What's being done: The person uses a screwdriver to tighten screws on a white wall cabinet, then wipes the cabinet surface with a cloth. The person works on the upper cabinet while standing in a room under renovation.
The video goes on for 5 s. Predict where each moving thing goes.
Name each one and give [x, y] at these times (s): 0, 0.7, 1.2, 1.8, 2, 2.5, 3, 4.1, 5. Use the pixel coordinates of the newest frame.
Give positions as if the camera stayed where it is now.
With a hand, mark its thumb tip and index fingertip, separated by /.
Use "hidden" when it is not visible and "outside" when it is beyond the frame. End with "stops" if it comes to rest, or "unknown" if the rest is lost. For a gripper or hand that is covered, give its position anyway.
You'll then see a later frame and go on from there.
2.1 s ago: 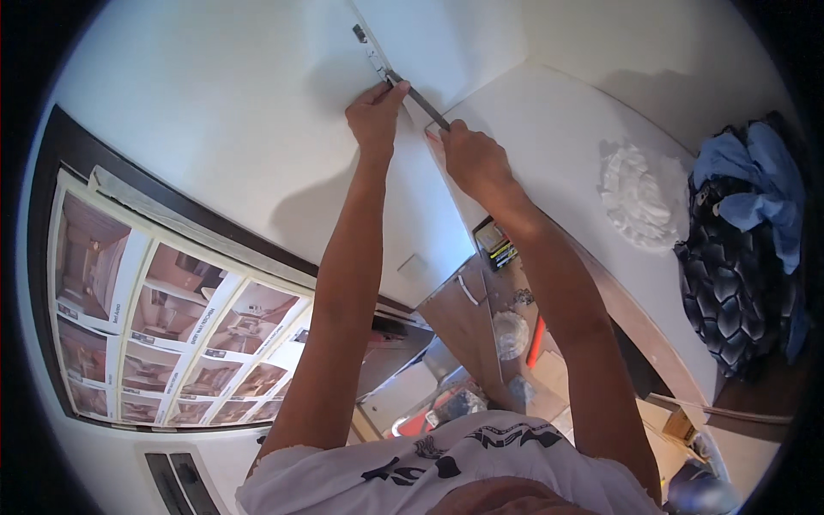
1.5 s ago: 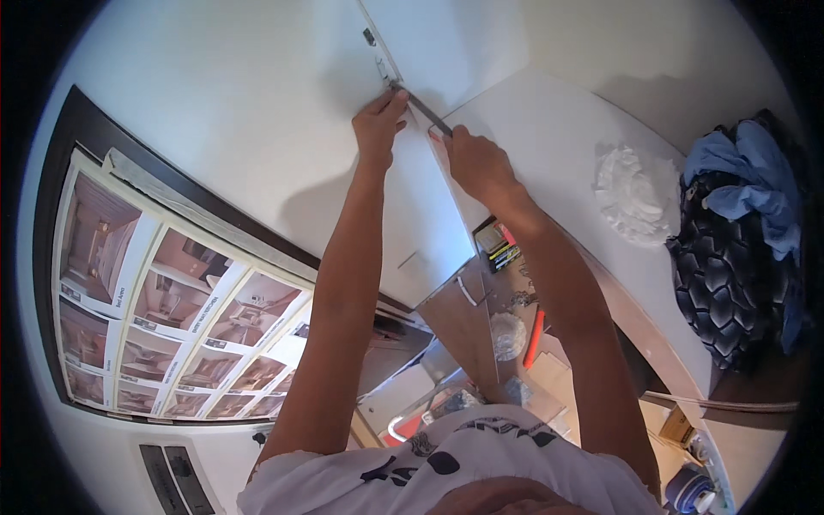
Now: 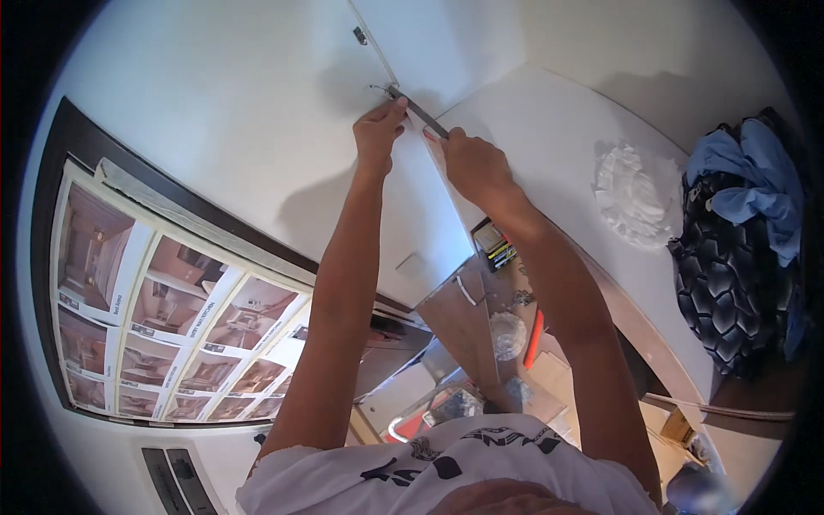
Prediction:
metal file with red and black handle: [440, 130] [442, 125] [445, 130] [443, 128] [447, 146] [445, 155] stops
right hand: [444, 143]/[460, 148] [448, 141]/[464, 148] [449, 145]/[465, 154] [454, 145]/[466, 141] [470, 189]/[479, 177] [469, 202]/[479, 190] [462, 207]/[471, 208] [468, 205]/[472, 204] [467, 201]/[470, 209]

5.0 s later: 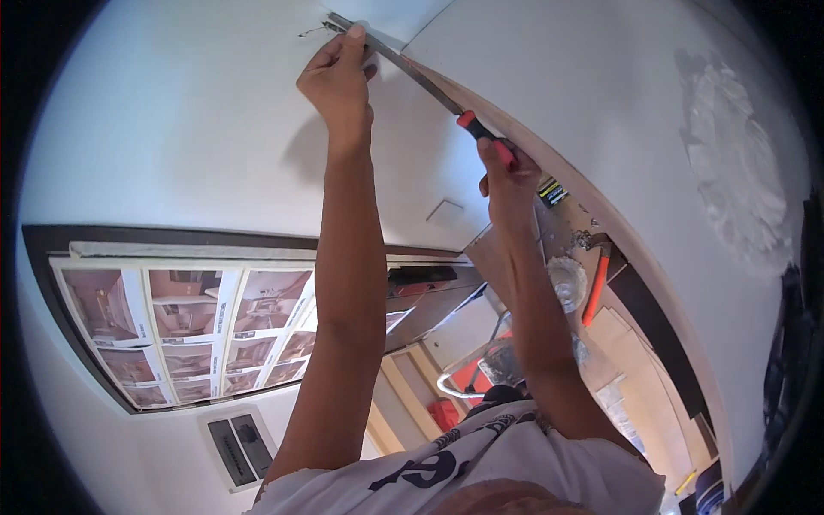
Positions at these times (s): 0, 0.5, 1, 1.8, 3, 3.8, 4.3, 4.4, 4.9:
metal file with red and black handle: [433, 90] [434, 96] [435, 93] [444, 106] [448, 107] [448, 111] stops
thin strip of edge trim: [321, 27] [318, 31] [329, 40] [331, 44] [346, 45] [344, 50] [349, 54] stops
left hand: [360, 31]/[358, 37] [365, 39]/[350, 41] [363, 36]/[358, 41] [364, 43]/[355, 47] [379, 50]/[365, 53] [379, 54]/[365, 54] [374, 56]/[368, 53] stops
right hand: [482, 140]/[489, 150] [484, 146]/[488, 149] [482, 143]/[490, 142] [490, 154]/[497, 158] [497, 158]/[501, 162] [497, 162]/[496, 167] [494, 157]/[496, 159] [490, 156]/[490, 158] [487, 164]/[492, 164]

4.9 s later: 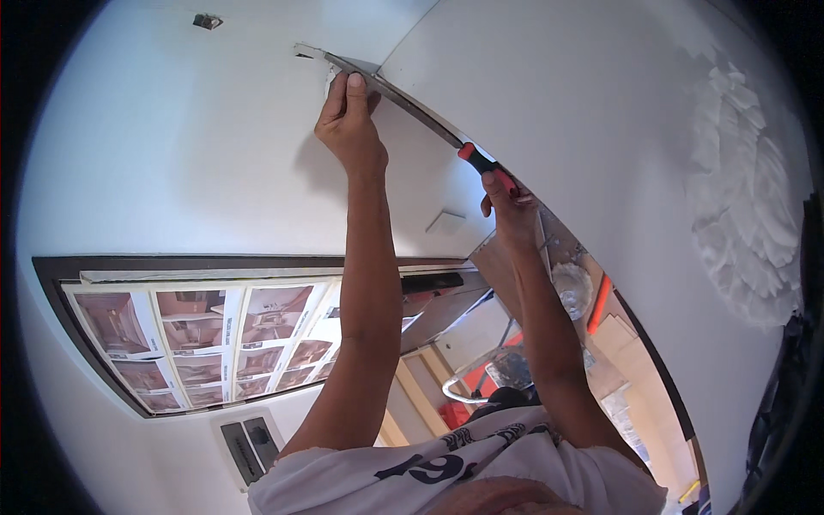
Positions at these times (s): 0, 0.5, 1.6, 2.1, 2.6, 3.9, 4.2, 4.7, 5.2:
metal file with red and black handle: [431, 124] [434, 127] [441, 125] [450, 131] [452, 136] [458, 138] [456, 142] [454, 164] [430, 75]
thin strip of edge trim: [330, 75] [334, 77] [343, 78] [342, 84] [356, 81] [343, 91] [362, 92] [393, 142] hidden
left hand: [355, 78]/[352, 71] [364, 75]/[356, 71] [371, 72]/[366, 74] [374, 76]/[367, 76] [376, 75]/[382, 78] [381, 86]/[387, 84] [384, 84]/[390, 82] [416, 146]/[424, 144] [502, 326]/[500, 330]
right hand: [482, 176]/[488, 175] [479, 177]/[488, 176] [485, 170]/[489, 172] [493, 178]/[497, 178] [493, 180]/[495, 186] [502, 187]/[505, 185] [492, 189]/[500, 183] [481, 201]/[476, 175] [476, 97]/[452, 67]

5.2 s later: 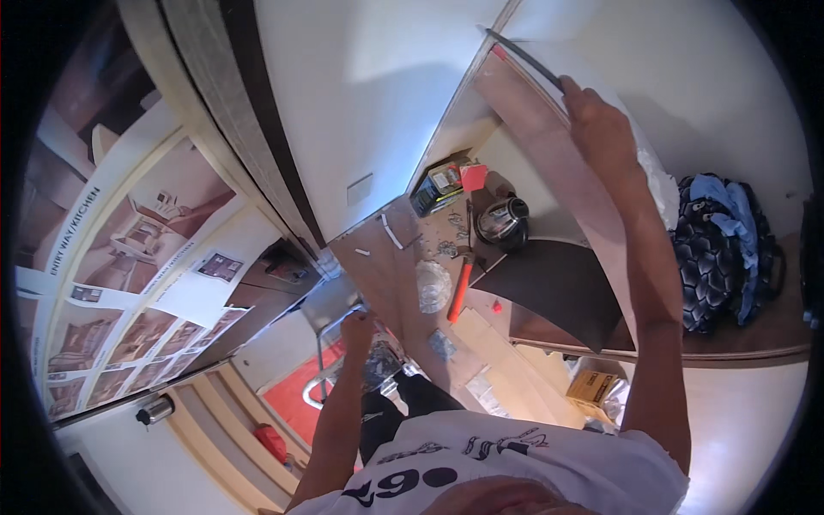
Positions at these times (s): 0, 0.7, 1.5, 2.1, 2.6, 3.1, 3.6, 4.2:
metal file with red and black handle: [551, 77] [558, 62] [575, 64] [598, 36] [585, 56] [435, 269] [492, 338] [488, 312]
left hand: [374, 314]/[367, 320] [348, 341]/[342, 351] [340, 340]/[340, 351] [338, 342]/[339, 350] [336, 341]/[334, 342] [334, 347]/[330, 349] [321, 345]/[316, 346] [316, 343]/[316, 350]
right hand: [574, 104]/[569, 85] [564, 79]/[568, 69] [574, 84]/[577, 71] [590, 61]/[592, 49] [591, 62]/[593, 48] [476, 297]/[477, 289] [478, 364]/[479, 364] [555, 349]/[554, 352]

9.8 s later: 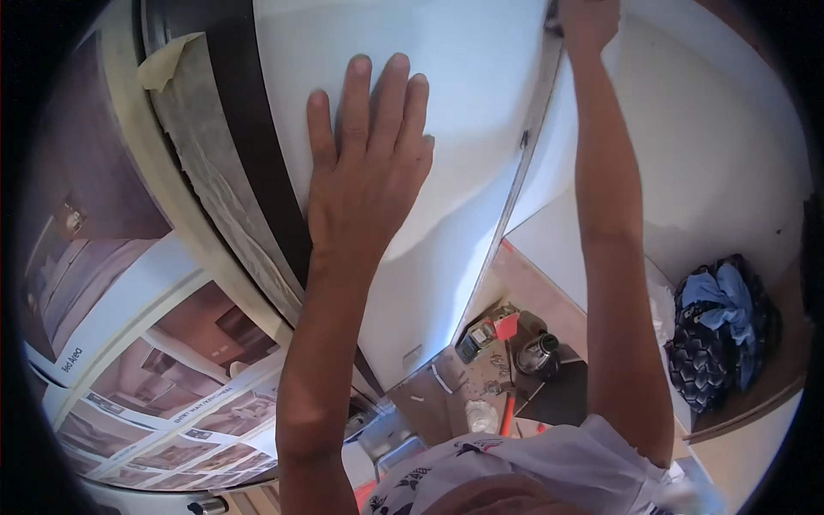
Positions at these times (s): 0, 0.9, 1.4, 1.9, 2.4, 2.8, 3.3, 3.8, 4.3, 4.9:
gray sandpaper piece: [555, 19] hidden hidden [569, 46] [550, 139] [522, 202] [521, 204] [519, 205] [518, 207] [519, 212]
left hand: [419, 141]/[411, 87] [418, 140]/[404, 84] [421, 141]/[409, 86] [418, 134]/[407, 79] [377, 133]/[381, 82] [407, 141]/[399, 83] [399, 134]/[396, 81] [389, 127]/[391, 77] [410, 133]/[402, 79] [414, 132]/[402, 82]
right hand: outside outside outside [553, 33]/[587, 41] [529, 127]/[564, 127] [509, 195]/[536, 195] [553, 67]/[585, 69] unknown

